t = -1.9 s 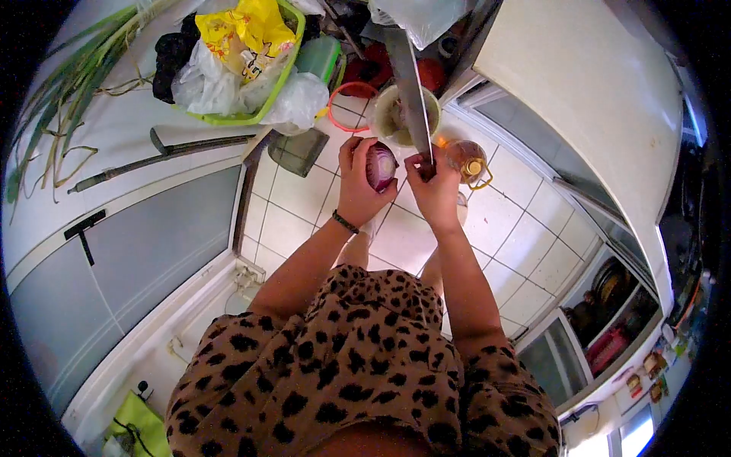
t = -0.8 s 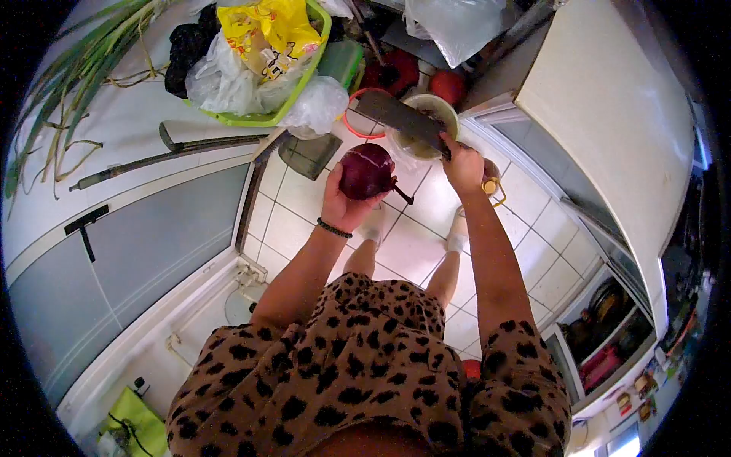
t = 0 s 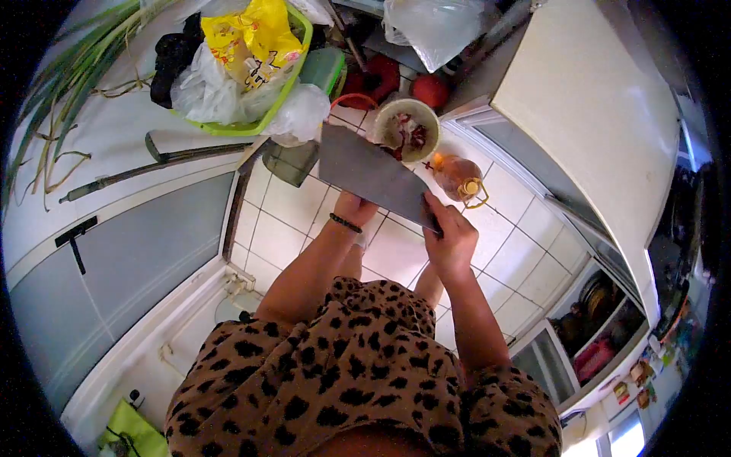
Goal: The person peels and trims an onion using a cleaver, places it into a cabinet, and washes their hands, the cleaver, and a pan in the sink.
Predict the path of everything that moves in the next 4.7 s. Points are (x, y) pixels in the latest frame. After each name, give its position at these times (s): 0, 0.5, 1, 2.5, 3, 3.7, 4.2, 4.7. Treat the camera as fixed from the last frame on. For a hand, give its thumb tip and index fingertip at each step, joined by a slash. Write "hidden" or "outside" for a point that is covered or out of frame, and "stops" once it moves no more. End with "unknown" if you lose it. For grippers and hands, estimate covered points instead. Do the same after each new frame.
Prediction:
red onion: hidden hidden (395, 173) (542, 332) (604, 411) (589, 450) (616, 430) (610, 429)
steel cleaver: (375, 175) (380, 181) (384, 191) (582, 322) (571, 409) (578, 423) (583, 402) (588, 404)
left hand: (359, 163)/(376, 155) (385, 182)/(392, 174) (393, 188)/(396, 170) (536, 329)/(565, 294) (622, 405)/(612, 394) (603, 443)/(590, 442) (625, 422)/(613, 423) (619, 421)/(609, 422)
right hand: (433, 224)/(431, 194) (432, 229)/(433, 199) (438, 232)/(437, 204) (575, 372)/(589, 365) (537, 441)/(551, 446) (567, 435)/(574, 435) (577, 409)/(580, 408) (585, 410)/(587, 408)

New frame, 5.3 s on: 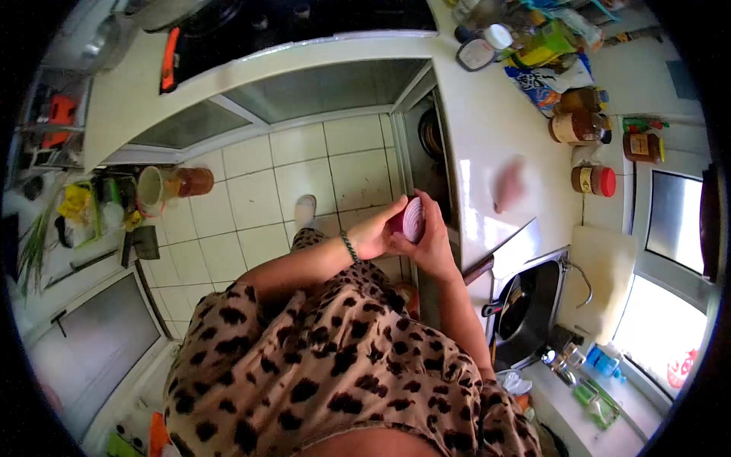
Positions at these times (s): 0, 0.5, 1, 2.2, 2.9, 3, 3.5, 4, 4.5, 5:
red onion: (411, 219) (420, 152) hidden (470, 104) (459, 93) (459, 93) hidden hidden hidden hidden
left hand: (402, 198)/(421, 210) (267, 199)/(273, 198) (291, 211)/(293, 207) (299, 206)/(299, 204) (298, 202)/(299, 200) (299, 198)/(300, 195) (360, 185)/(362, 189) (549, 330)/(540, 332) (550, 342)/(544, 343) (546, 341)/(546, 345)
right hand: (399, 236)/(423, 191) (419, 150)/(437, 152) (473, 116)/(487, 116) (464, 102)/(478, 101) (453, 101)/(473, 103) (448, 115)/(465, 117) (442, 272)/(437, 283) (542, 367)/(544, 366) (562, 365)/(560, 365) (545, 347)/(546, 341)

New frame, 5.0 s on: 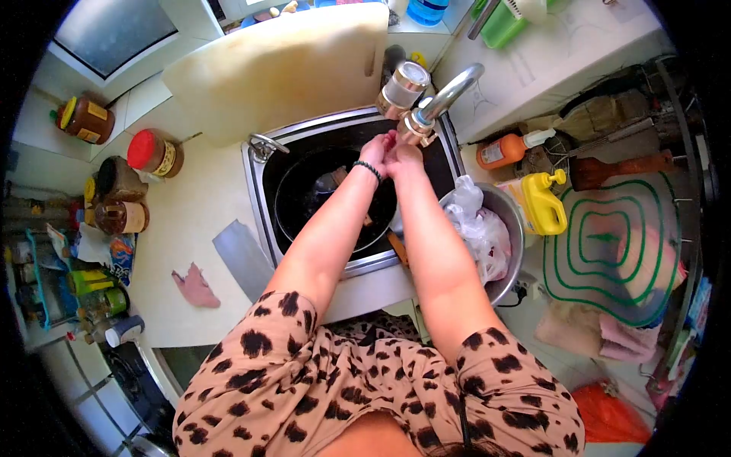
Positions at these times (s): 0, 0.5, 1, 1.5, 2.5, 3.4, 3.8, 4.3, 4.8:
wooden pot brush: (342, 181) (342, 181) (342, 181) (340, 187) (348, 193) (366, 201) (368, 200) (364, 184) (358, 188)
left hand: (387, 134)/(393, 133) (386, 138)/(392, 140) (358, 167)/(362, 169) (356, 198)/(331, 189) (348, 211)/(347, 192) (365, 192)/(371, 193) (368, 189)/(372, 190) (368, 198)/(356, 176) (364, 197)/(354, 186)
right hand: (402, 125)/(392, 126) (391, 133)/(386, 139) (412, 130)/(406, 138) (381, 162)/(379, 167) (418, 122)/(439, 120) (419, 115)/(435, 115) (416, 114)/(430, 115) (416, 115)/(432, 116) (425, 116)/(430, 117)

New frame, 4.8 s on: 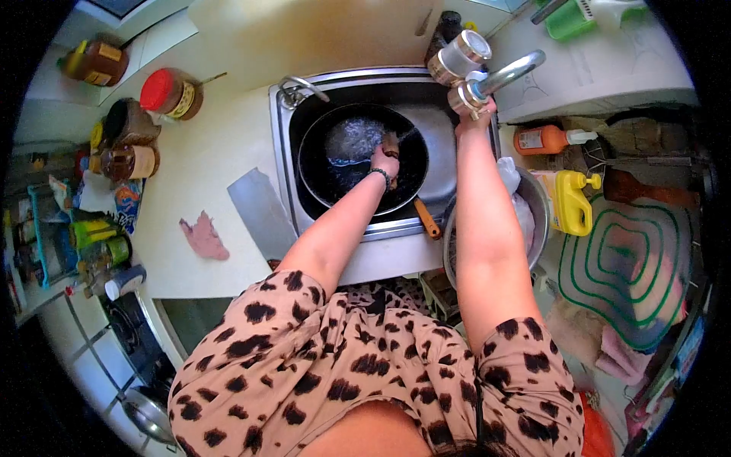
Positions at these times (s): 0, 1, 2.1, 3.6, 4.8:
steel cleaver: (260, 213) (260, 213) (271, 215) (348, 172) (328, 185)
black frying pan: (362, 159) (321, 198) (305, 230) stops
wooden pot brush: (391, 149) (396, 168) (299, 254) stops
left hand: (393, 159)/(383, 145) (316, 195)/(307, 175) (220, 257)/(213, 247) (317, 201)/(321, 200) (287, 210)/(300, 191)
right hand: (473, 88)/(477, 90) (402, 177)/(404, 164) (291, 281)/(281, 261) (439, 101)/(432, 118) (444, 114)/(435, 121)

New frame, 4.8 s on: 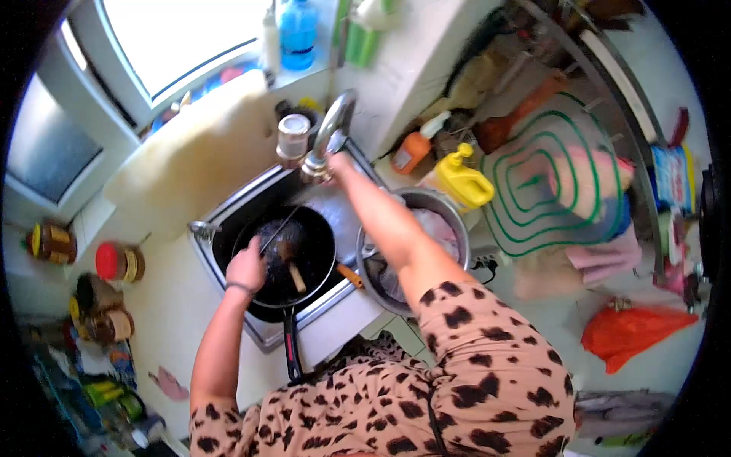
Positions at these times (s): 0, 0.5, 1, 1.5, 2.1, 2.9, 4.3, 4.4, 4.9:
steel cleaver: (278, 232) (272, 260) (258, 272) (608, 52) (673, 80) hidden hidden hidden hidden
black frying pan: (286, 256) (286, 256) (286, 256) (286, 256) (286, 256) (285, 257) (267, 242) stops
wooden pot brush: (294, 270) (294, 270) (294, 270) (294, 270) (294, 270) (294, 270) (228, 235) (222, 245) (267, 202)
left hand: (260, 259)/(262, 242) (271, 313)/(251, 275) (215, 405)/(187, 374) (196, 383)/(187, 368) (270, 329)/(261, 310) (296, 339)/(284, 335) (296, 336)/(287, 338) (296, 334)/(286, 337) (295, 330)/(284, 334)
right hand: (324, 149)/(321, 158) (259, 297)/(250, 315) (272, 306)/(275, 328) (641, 195)/(647, 179) unknown

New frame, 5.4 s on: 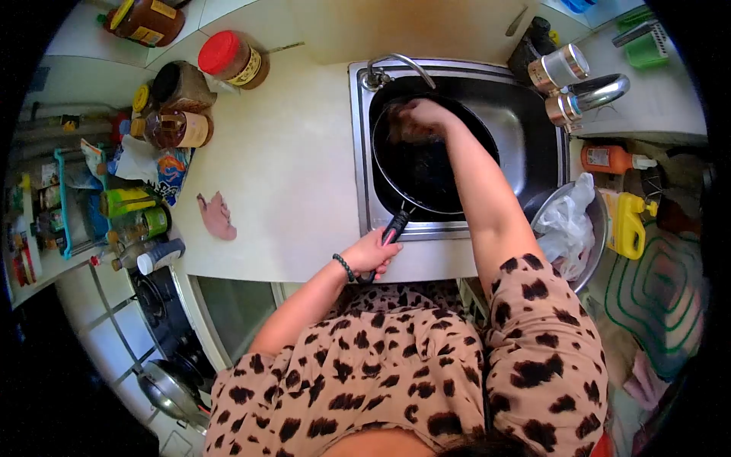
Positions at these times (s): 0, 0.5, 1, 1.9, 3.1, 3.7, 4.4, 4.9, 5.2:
black frying pan: (435, 153) (436, 155) (435, 157) (435, 156) (430, 153) (417, 152) (366, 159) (357, 157) (360, 160)
wooden pot brush: (405, 123) (454, 189) (476, 172) (414, 188) (412, 175) (479, 127) (511, 102) (477, 131) (456, 165)
left hand: (402, 248)/(390, 242) (397, 250)/(385, 244) (396, 249)/(386, 245) (397, 248)/(388, 244) (390, 241)/(392, 240) (361, 258)/(363, 254) (299, 287)/(308, 278) stops
right hand: (405, 119)/(408, 126) (453, 193)/(455, 192) (489, 168)/(491, 161) (427, 188)/(425, 184) (432, 179)/(425, 173) (484, 163)/(489, 143) (500, 136)/(515, 120) (474, 151)/(480, 139) (463, 166)/(470, 155)

